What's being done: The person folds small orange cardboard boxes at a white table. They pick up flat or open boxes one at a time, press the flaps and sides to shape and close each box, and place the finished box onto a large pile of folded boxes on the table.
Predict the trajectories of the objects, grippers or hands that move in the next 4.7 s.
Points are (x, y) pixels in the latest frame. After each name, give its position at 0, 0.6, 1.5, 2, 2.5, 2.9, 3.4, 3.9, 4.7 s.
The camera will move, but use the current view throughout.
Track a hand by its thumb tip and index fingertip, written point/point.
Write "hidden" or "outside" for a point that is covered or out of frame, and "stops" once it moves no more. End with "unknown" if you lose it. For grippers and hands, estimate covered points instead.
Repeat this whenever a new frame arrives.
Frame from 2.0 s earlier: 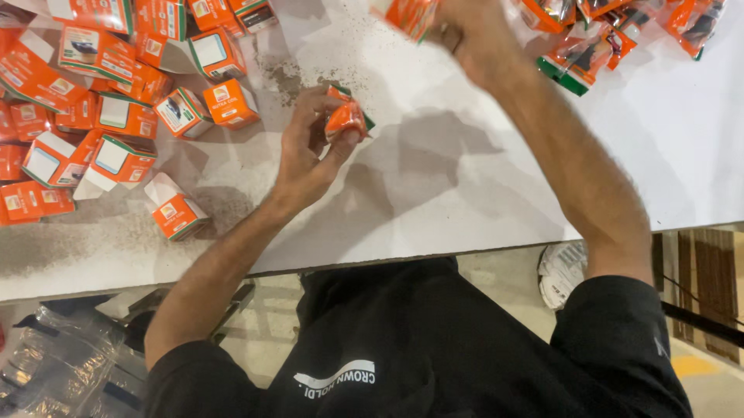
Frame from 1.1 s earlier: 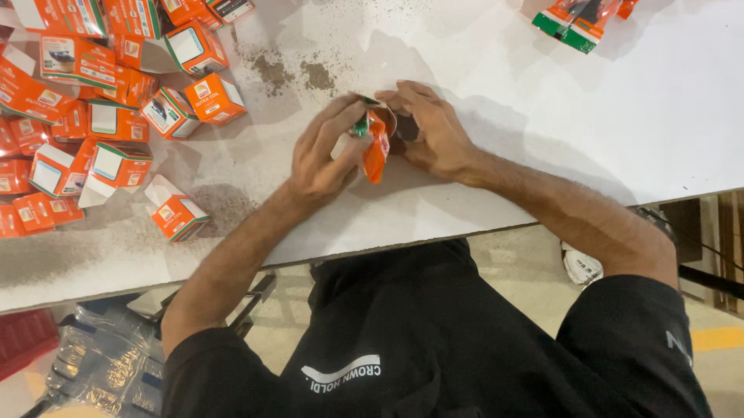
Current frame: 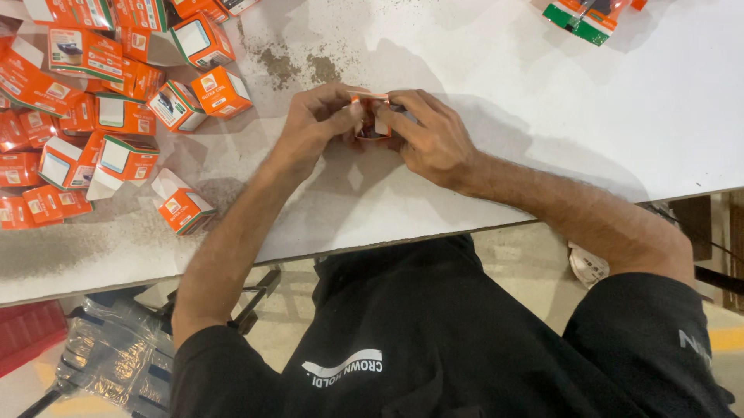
small orange cardboard box: (371, 118) (387, 117) hidden hidden hidden hidden hidden hidden hidden
small orange cardboard box: hidden hidden hidden (414, 66) (408, 86) (409, 101) (389, 105) (385, 104) (393, 102)
orange and green plastic packet: hidden hidden hidden hidden (379, 10) (388, 111) (391, 110) (382, 107) hidden
left hand: (356, 114)/(370, 101) (374, 135)/(371, 123) unknown
right hand: (394, 137)/(378, 111) (395, 137)/(407, 107) (376, 139)/(393, 66) (402, 91)/(419, 37) (407, 118)/(411, 66) (406, 132)/(403, 88) (404, 132)/(398, 77) (415, 123)/(391, 84) (410, 125)/(417, 97)

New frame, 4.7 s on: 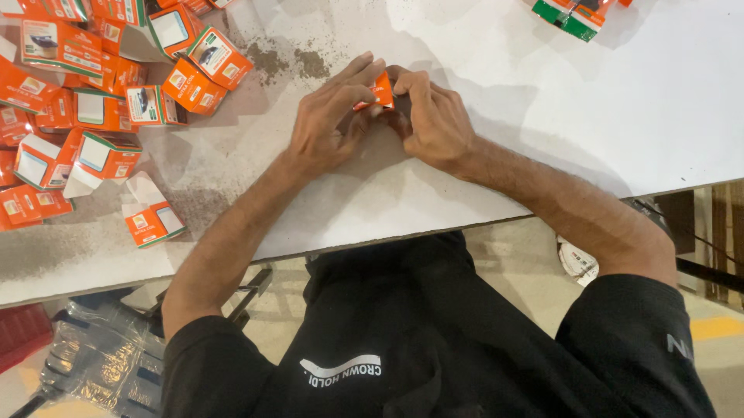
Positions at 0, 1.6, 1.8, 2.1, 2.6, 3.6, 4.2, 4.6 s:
small orange cardboard box: hidden (427, 37) (399, 64) (390, 74) (413, 105) (379, 92) (387, 96) (394, 95)
orange and green plastic packet: hidden hidden hidden (348, 23) (382, 101) (371, 89) hidden hidden
right hand: (399, 117)/(405, 87) (411, 77)/(442, 27) (395, 100)/(412, 49) (390, 110)/(402, 63) (390, 130)/(390, 86) (394, 121)/(393, 79) (395, 121)/(403, 93) (401, 117)/(418, 80)

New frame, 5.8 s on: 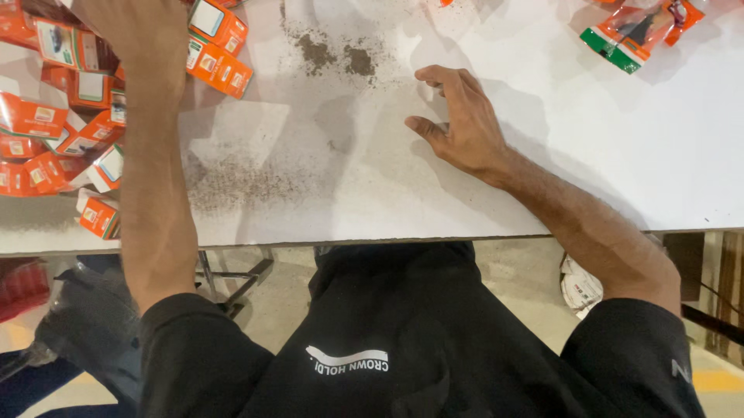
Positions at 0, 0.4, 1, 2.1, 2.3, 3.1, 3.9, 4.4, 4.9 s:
small orange cardboard box: hidden (424, 85) (426, 95) (408, 91) (407, 94) (414, 110) hidden hidden hidden
orange and green plastic packet: hidden hidden (391, 9) (410, 97) (401, 93) hidden hidden hidden hidden
small orange cardboard box: hidden hidden (289, 82) (289, 82) (289, 82) (289, 82) (285, 69) (424, 97) (425, 96)
left hand: (123, 11)/(112, 3) (398, 41)/(405, 34) outside (408, 97)/(406, 71) (411, 94)/(414, 83) (407, 128)/(417, 100) (314, 67)/(269, 31) (436, 69)/(414, 40) unknown
right hand: (406, 123)/(424, 72) (409, 118)/(434, 48) (424, 118)/(427, 74) (416, 128)/(433, 70) (420, 127)/(421, 85) (424, 128)/(438, 97) (414, 124)/(444, 52) (410, 130)/(424, 63) (407, 129)/(420, 83)

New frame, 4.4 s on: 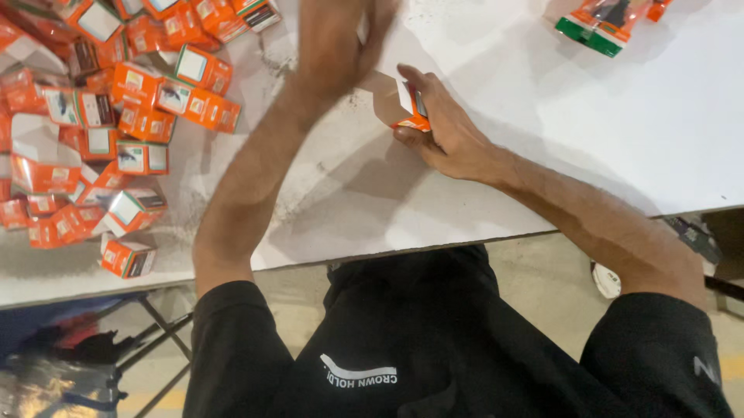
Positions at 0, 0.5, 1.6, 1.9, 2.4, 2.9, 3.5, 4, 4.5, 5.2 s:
small orange cardboard box: hidden hidden hidden hidden hidden hidden (353, 35) (358, 32) (441, 58) (419, 107)
right hand: (400, 136)/(403, 69) (397, 136)/(403, 88) (406, 131)/(415, 86) (414, 130)/(405, 96) (408, 129)/(411, 104) (409, 128)/(420, 93) (405, 129)/(421, 84) (368, 69)/(346, 29) (444, 85)/(445, 41) (407, 130)/(413, 90)

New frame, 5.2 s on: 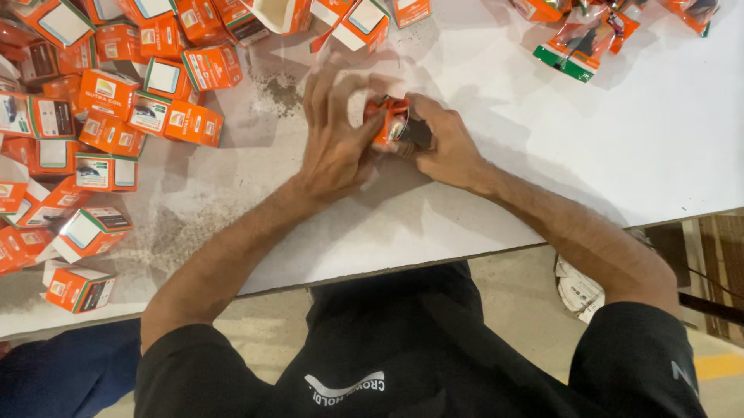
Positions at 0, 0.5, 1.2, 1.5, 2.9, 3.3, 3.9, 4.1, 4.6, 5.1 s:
small orange cardboard box: (403, 125) (380, 115) (383, 122) (391, 127) hidden hidden hidden hidden hidden hidden
small orange cardboard box: hidden hidden hidden hidden (542, 98) (506, 88) (448, 147) (438, 145) (437, 130) (437, 116)
orange and green plastic packet: hidden hidden hidden hidden hidden hidden (390, 257) (392, 230) (350, 134) (307, 36)
left hand: (391, 137)/(386, 110) (373, 122)/(359, 96) (379, 116)/(379, 108) (388, 145)/(390, 120) unknown
right hand: (391, 147)/(397, 109) (385, 152)/(398, 92) (398, 150)/(393, 118) (393, 146)/(413, 112) (506, 110)/(551, 70) (483, 115)/(517, 69) (426, 160)/(468, 124) (413, 158)/(456, 118) unknown

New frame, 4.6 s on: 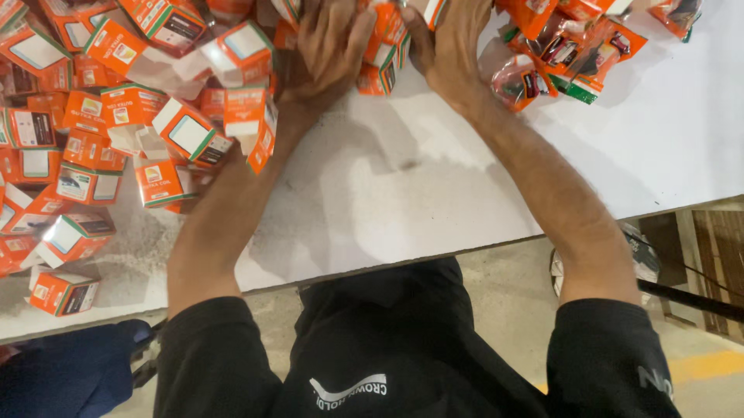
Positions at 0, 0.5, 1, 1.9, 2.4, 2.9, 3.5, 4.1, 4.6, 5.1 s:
small orange cardboard box: (415, 130) (415, 116) (409, 177) (385, 177) (385, 178) (380, 181) (394, 183) hidden hidden hidden
orange and green plastic packet: (328, 136) (284, 43) (394, 194) (383, 184) (383, 181) (381, 186) hidden hidden hidden hidden
small orange cardboard box: (192, 131) (192, 131) (192, 131) (192, 131) (192, 131) (192, 131) (192, 131) (206, 141) (363, 140) (440, 191)
left hand: (354, 37)/(361, 16) (279, 5)/(267, 35) (383, 194)/(388, 204) (380, 160)/(375, 151) (378, 177)/(366, 159) (373, 178)/(375, 168) (385, 202)/(383, 188) (261, 168)/(225, 152) (343, 186)/(351, 155) (518, 97)/(521, 79)

